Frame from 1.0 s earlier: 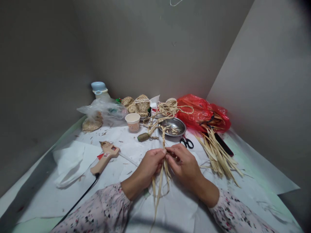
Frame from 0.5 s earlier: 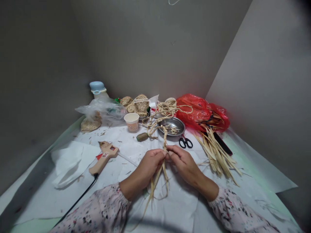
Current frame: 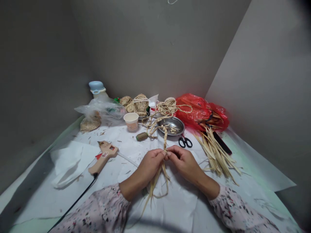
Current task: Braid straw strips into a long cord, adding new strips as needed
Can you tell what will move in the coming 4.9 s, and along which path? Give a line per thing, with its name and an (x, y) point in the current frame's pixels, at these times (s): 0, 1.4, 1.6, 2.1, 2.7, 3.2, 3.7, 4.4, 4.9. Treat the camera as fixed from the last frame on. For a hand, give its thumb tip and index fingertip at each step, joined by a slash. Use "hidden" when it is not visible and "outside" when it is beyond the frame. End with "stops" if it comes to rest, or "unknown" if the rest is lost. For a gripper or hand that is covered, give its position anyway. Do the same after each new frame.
braided straw cord: (165, 144) (169, 143) (170, 143) (168, 144) (163, 144) (157, 143) (161, 141) (164, 144) (167, 144)
left hand: (167, 154)/(166, 161) (172, 166)/(171, 171) (173, 168)/(173, 173) (168, 151)/(171, 160) (165, 153)/(163, 162) (162, 147)/(159, 157) (163, 146)/(161, 155) (166, 155)/(167, 161) (167, 156)/(168, 162)
right hand: (169, 154)/(165, 155) (171, 149)/(170, 153) (171, 148)/(171, 153) (170, 149)/(169, 154) (169, 153)/(165, 154) (163, 165)/(159, 163) (175, 151)/(169, 147) (169, 155)/(165, 158) (170, 152)/(168, 155)

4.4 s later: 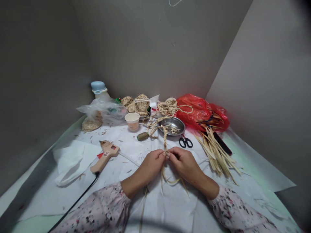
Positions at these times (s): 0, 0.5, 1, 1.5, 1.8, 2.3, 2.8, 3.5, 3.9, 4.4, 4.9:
braided straw cord: (165, 144) (168, 144) (170, 142) (175, 139) (174, 140) (166, 144) (166, 144) (164, 144) (162, 143) (164, 142) (167, 143)
left hand: (167, 154)/(167, 161) (168, 156)/(169, 162) (170, 163)/(171, 165) (173, 163)/(169, 170) (163, 145)/(164, 143) (165, 143)/(166, 157) (170, 152)/(166, 161) (166, 152)/(163, 161) (166, 148)/(161, 159) (166, 147)/(164, 157) (168, 149)/(169, 160)
right hand: (170, 155)/(165, 157) (171, 152)/(169, 155) (171, 148)/(170, 151) (175, 143)/(175, 149) (174, 145)/(173, 149) (169, 152)/(168, 157) (169, 153)/(164, 154) (170, 152)/(168, 156) (165, 167)/(160, 168) (165, 172)/(161, 174) (165, 152)/(162, 156)

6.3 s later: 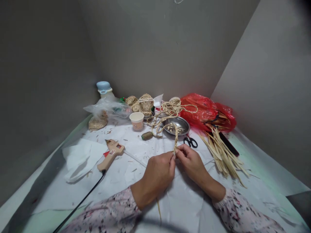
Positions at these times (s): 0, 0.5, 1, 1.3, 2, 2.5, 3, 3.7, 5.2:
braided straw cord: (175, 144) (178, 141) (178, 140) (171, 142) (167, 142) (163, 138) (166, 137) (170, 139) (171, 141)
left hand: (173, 159)/(175, 163) (175, 161)/(175, 165) (172, 148)/(171, 141) (174, 152)/(173, 161) (172, 150)/(171, 161) (168, 142)/(166, 151) (170, 145)/(169, 153) (176, 150)/(175, 158) (172, 153)/(171, 160)
right hand: (176, 150)/(175, 154) (177, 146)/(176, 151) (177, 147)/(178, 151) (174, 153)/(172, 154) (174, 158)/(173, 162) (174, 174)/(172, 180) (186, 137)/(183, 139) (172, 149)/(173, 154) (173, 153)/(171, 156)

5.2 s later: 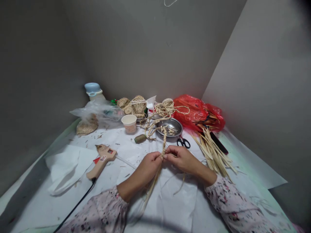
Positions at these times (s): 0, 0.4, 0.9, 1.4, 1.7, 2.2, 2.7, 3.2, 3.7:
braided straw cord: (164, 144) (166, 143) (167, 142) (165, 141) (165, 142) (162, 144) (160, 146) (158, 145) (161, 144)
left hand: (165, 157)/(164, 163) (160, 153)/(159, 161) (165, 162)/(166, 168) (169, 166)/(168, 170) (160, 150)/(162, 149) (166, 155)/(164, 164) (162, 153)/(160, 162) (162, 150)/(157, 160) (165, 151)/(164, 160)
right hand: (166, 157)/(164, 159) (166, 153)/(168, 157) (166, 150)/(167, 153) (164, 149)/(165, 153) (164, 150)/(167, 155) (164, 156)/(164, 159) (165, 157)/(163, 160) (163, 168)/(157, 162) (166, 155)/(162, 149)

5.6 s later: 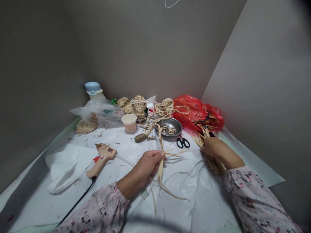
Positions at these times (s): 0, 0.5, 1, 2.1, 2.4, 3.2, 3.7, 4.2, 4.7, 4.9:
pale straw strip: (201, 140) (195, 133) (180, 166) hidden hidden hidden hidden hidden hidden hidden
left hand: (167, 153)/(166, 161) (164, 150)/(163, 158) (162, 148)/(161, 155) (165, 152)/(164, 159) (165, 151)/(164, 159) (165, 155)/(164, 162) (165, 156)/(162, 163) (162, 157)/(162, 163) (163, 158)/(163, 163) (167, 162)/(165, 166)
right hand: (204, 149)/(205, 149) (179, 138)/(178, 139) (167, 159)/(163, 153) (169, 151)/(164, 146) (167, 152)/(165, 156) (166, 155)/(163, 160) (166, 155)/(163, 157) (166, 156)/(166, 158) (166, 153)/(165, 155) (167, 151)/(166, 153)

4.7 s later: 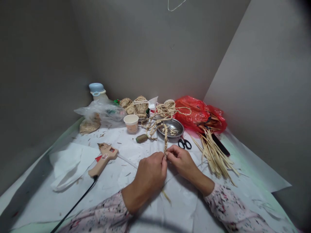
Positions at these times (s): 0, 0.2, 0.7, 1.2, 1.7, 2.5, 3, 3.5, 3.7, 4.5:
braided straw cord: (166, 144) (167, 143) (168, 142) (166, 143) (165, 144) (160, 143) stops
pale straw strip: hidden hidden hidden hidden hidden hidden hidden (206, 133) (199, 120) (170, 167)
left hand: (164, 159)/(164, 163) (168, 163)/(166, 167) (169, 165)/(168, 168) (165, 152)/(167, 159) (165, 156)/(163, 164) (163, 149)/(162, 157) (162, 147)/(163, 154) (162, 148)/(163, 154) (162, 148)/(163, 154) (163, 148)/(159, 156)
right hand: (168, 154)/(166, 156) (168, 152)/(167, 153) (167, 150)/(167, 153) (166, 153)/(168, 156) (168, 154)/(165, 156) (164, 164)/(159, 161) (178, 150)/(178, 150) (199, 141)/(199, 143) (194, 130)/(193, 133) (169, 164)/(162, 161)

